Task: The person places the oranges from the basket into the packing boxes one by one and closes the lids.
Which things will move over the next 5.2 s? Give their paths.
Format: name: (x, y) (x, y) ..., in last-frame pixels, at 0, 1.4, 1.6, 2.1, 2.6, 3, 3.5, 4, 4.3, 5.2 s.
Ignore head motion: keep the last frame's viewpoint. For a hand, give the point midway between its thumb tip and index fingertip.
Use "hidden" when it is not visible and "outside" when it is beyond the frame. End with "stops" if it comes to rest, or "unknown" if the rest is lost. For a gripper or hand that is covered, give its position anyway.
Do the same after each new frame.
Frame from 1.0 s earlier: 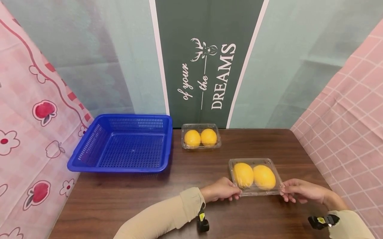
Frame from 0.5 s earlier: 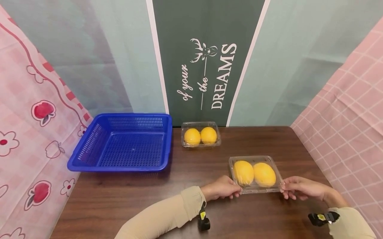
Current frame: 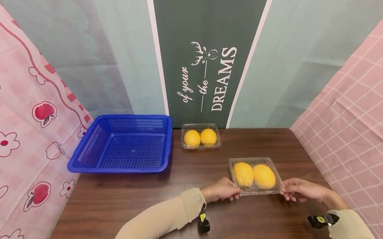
clear plastic box with two oranges: (255, 176) (254, 173) (253, 171) (251, 163) (248, 156) (245, 152) (244, 148) (243, 145) (242, 142) (240, 138)
left hand: (245, 199) (244, 195) (244, 192) (241, 181) (239, 174) (238, 169) (236, 163) (236, 158) (235, 154) (233, 150)
right hand: (291, 195) (289, 192) (287, 189) (283, 180) (278, 171) (275, 166) (271, 161) (269, 157) (268, 154) (265, 149)

